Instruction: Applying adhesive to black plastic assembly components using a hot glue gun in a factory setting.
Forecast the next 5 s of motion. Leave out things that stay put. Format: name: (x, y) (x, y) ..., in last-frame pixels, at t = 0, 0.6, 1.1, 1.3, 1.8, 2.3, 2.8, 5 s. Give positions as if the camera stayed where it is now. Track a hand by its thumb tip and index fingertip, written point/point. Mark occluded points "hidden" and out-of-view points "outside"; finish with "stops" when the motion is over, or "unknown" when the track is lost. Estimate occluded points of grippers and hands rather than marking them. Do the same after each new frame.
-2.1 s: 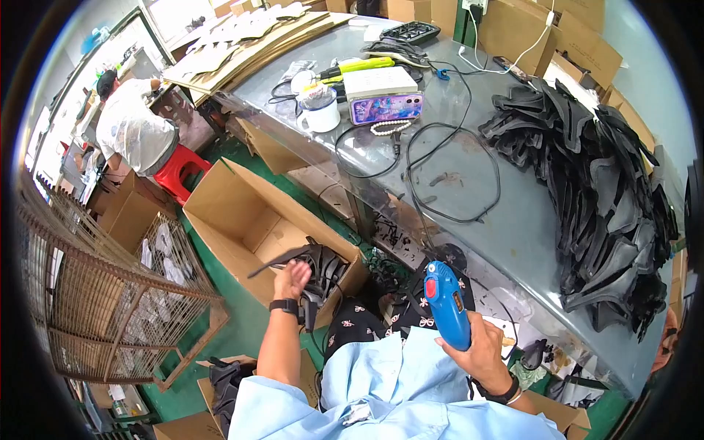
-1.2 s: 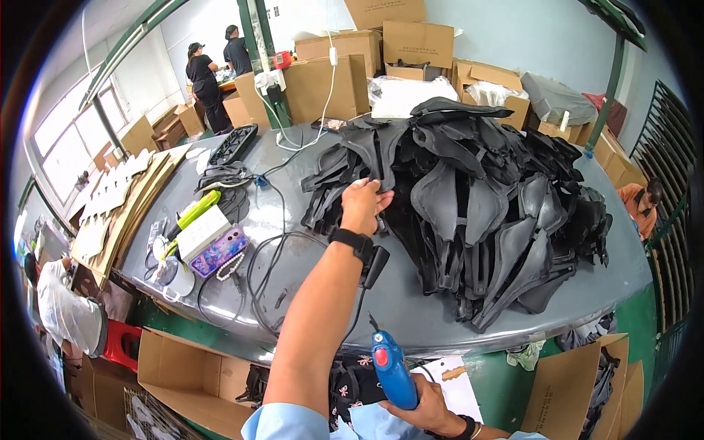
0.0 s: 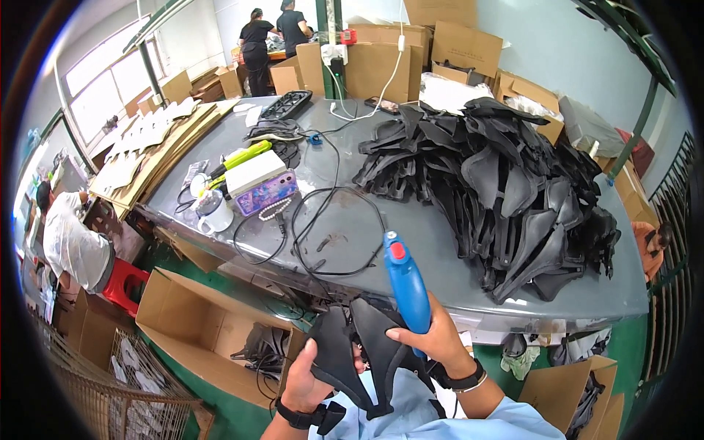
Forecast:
blue glue gun: (407, 284) (355, 364) (346, 365) (351, 349) (405, 277) (372, 337) (347, 364) (346, 376)
black plastic component: (359, 350) (279, 317) (292, 320) (308, 321) (347, 353) (246, 354) (231, 367) (238, 330)
left hand: (313, 339)/(350, 336) (262, 368)/(292, 315) (300, 382)/(295, 330) (302, 356)/(295, 336) (394, 385)/(397, 385) (256, 342)/(273, 308) (244, 360)/(255, 321) (308, 348)/(311, 330)
right hand: (388, 336)/(403, 304) (355, 405)/(375, 367) (350, 408)/(368, 368) (357, 393)/(372, 351) (377, 331)/(397, 300) (360, 388)/(380, 349) (350, 410)/(369, 369) (362, 408)/(362, 376)

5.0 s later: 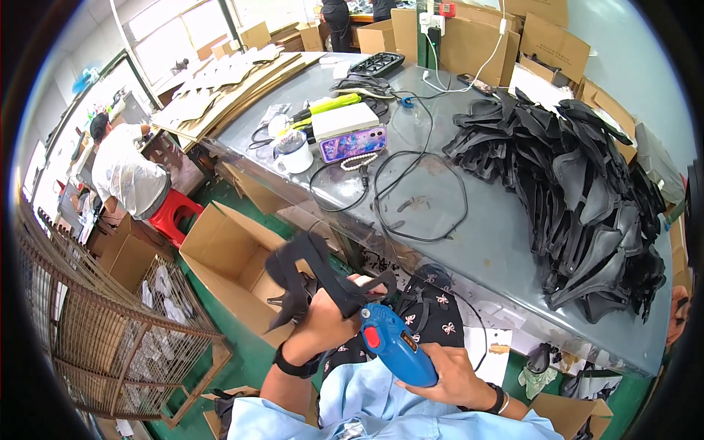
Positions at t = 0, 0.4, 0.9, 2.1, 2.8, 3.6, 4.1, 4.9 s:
blue glue gun: (397, 345) (398, 342) (400, 338) (417, 343) (398, 352) (400, 340) (401, 335) (420, 315)
black plastic component: (310, 275) (329, 305) (347, 312) (280, 309) (292, 299) (327, 307) (333, 318) (382, 346)
left hand: (370, 309)/(379, 290) (389, 318)/(388, 302) (351, 302)/(371, 265) (355, 306)/(362, 293) (374, 317)/(390, 302) (332, 289)/(320, 267) (354, 300)/(341, 277) (402, 370)/(415, 334)
right hand: (402, 382)/(414, 349) (395, 391)/(410, 349) (399, 384)/(417, 344) (422, 379)/(437, 349) (418, 383)/(423, 354) (399, 385)/(419, 349) (403, 376)/(422, 345) (415, 364)/(433, 327)

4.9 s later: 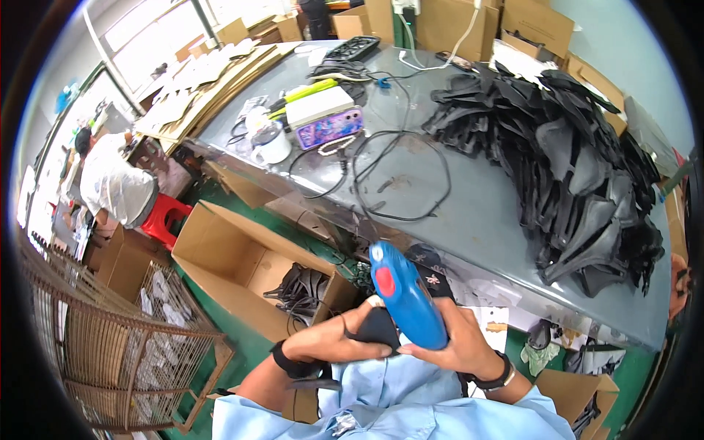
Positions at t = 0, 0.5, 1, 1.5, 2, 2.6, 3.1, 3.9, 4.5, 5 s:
blue glue gun: (406, 297) (440, 260) (405, 306) (410, 312) (410, 315) (419, 296) (469, 291) (495, 267) (488, 247) (453, 265)
black plastic component: (368, 332) (364, 295) (307, 283) (286, 272) (314, 255) (295, 275) hidden hidden hidden hidden
black plastic component: (571, 153) (571, 153) (571, 153) (571, 153) (571, 153) (571, 153) (571, 153) (432, 192) (438, 280) (380, 273)
left hand: (391, 356)/(403, 317) (372, 297)/(385, 274) (318, 292)/(317, 264) (306, 286)/(313, 259) (343, 282)/(344, 270) (301, 281)/(304, 281) (484, 150)/(488, 164) (424, 227)/(436, 234) (383, 316)/(391, 311) (357, 274)/(358, 261)
right hand: (405, 349)/(421, 309) (412, 316)/(435, 283) (400, 348)/(425, 314) (425, 344)/(433, 315) (418, 354)/(426, 324) (413, 335)/(435, 306) (446, 322)/(471, 307) (465, 299)/(485, 286) (468, 290)/(484, 268) (435, 315)/(463, 282)

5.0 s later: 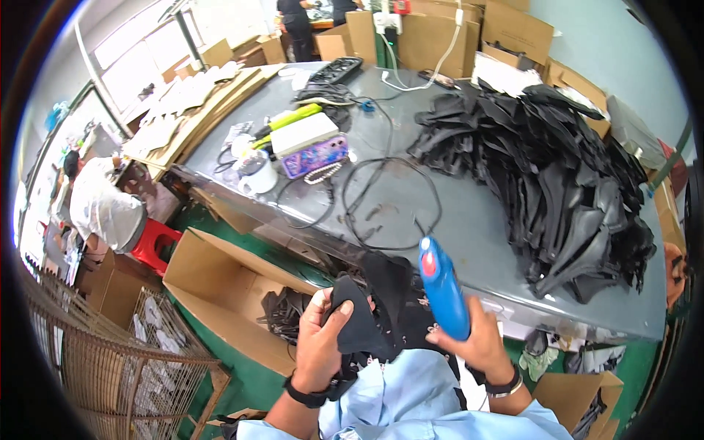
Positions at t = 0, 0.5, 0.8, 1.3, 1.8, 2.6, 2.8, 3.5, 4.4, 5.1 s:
blue glue gun: (443, 288) (388, 344) (388, 345) (420, 273) (466, 257) (386, 345) (389, 345) (395, 341) (390, 344) (385, 355)
black plastic component: (372, 306) (341, 286) (350, 287) (395, 338) (390, 321) (279, 343) (282, 346) (265, 330) (259, 331) (298, 304)
left hand: (349, 305)/(349, 291) (331, 311)/(322, 290) (343, 320)/(339, 298) (392, 345)/(392, 320) (410, 355)/(411, 317) (276, 340)/(291, 293) (285, 343)/(299, 296) (305, 312)/(313, 287) (327, 313)/(321, 292) (368, 328)/(367, 307)
right hand: (429, 338)/(454, 304) (392, 381)/(410, 349) (391, 385)/(411, 352) (403, 337)/(425, 293) (429, 307)/(447, 279) (381, 394)/(405, 350) (382, 394)/(407, 349) (402, 377)/(418, 345) (396, 386)/(412, 350) (390, 401)/(400, 360)

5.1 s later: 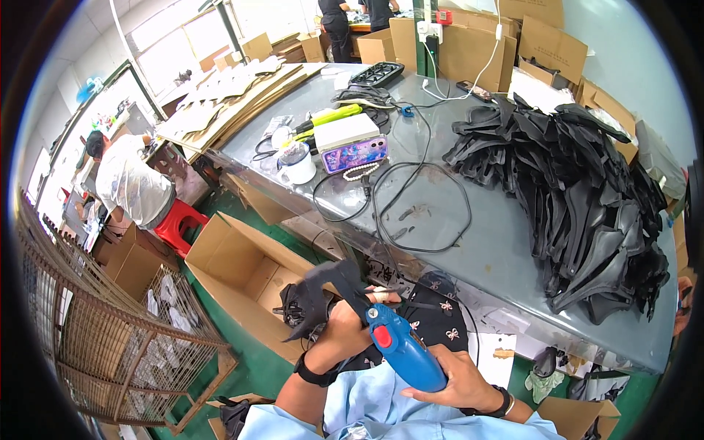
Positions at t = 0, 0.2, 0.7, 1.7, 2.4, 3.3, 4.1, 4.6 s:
black plastic component: (330, 289) (340, 300) (348, 315) (299, 338) (281, 303) (325, 303) (327, 318) (345, 324)
left hand: (391, 322)/(394, 301) (400, 326)/(405, 309) (344, 300)/(375, 261) (367, 307)/(369, 287) (371, 322)/(379, 306) (326, 290)/(315, 260) (347, 306)/(342, 282) (364, 330)/(381, 307)
right hand: (404, 394)/(418, 356) (405, 400)/(420, 357) (403, 388)/(417, 350) (411, 389)/(434, 349) (431, 380)/(439, 352) (405, 384)/(425, 350) (406, 376)/(425, 347) (407, 387)/(424, 354)

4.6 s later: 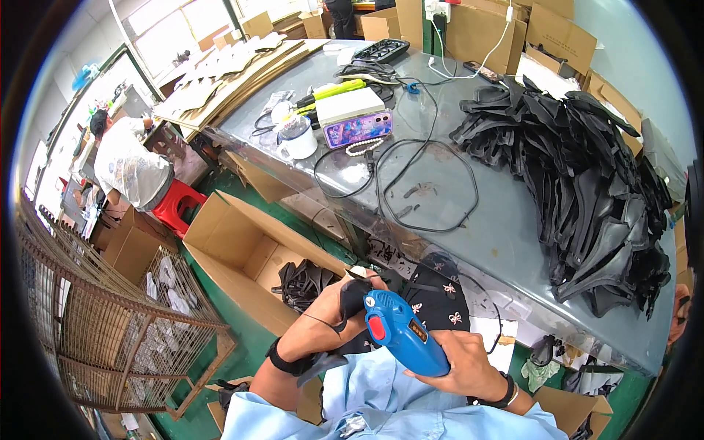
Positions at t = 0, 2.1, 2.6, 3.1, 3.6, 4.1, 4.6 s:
blue glue gun: (405, 333) (414, 320) (422, 323) (422, 326) (442, 312) (475, 304) (514, 305)
black plastic component: (347, 308) (311, 291) (296, 271) (342, 254) (305, 273) hidden hidden
left hand: (366, 314)/(384, 290) (327, 308)/(325, 276) (327, 293)/(337, 270) (368, 285)/(369, 274) (305, 283)/(308, 284) (488, 187)/(492, 195) (494, 232)/(494, 236)
right hand: (410, 374)/(427, 339) (409, 363)/(435, 329) (433, 356)/(445, 330) (431, 362)/(442, 333) (431, 350)/(456, 323) (454, 334)/(481, 316) (487, 327)/(506, 320)

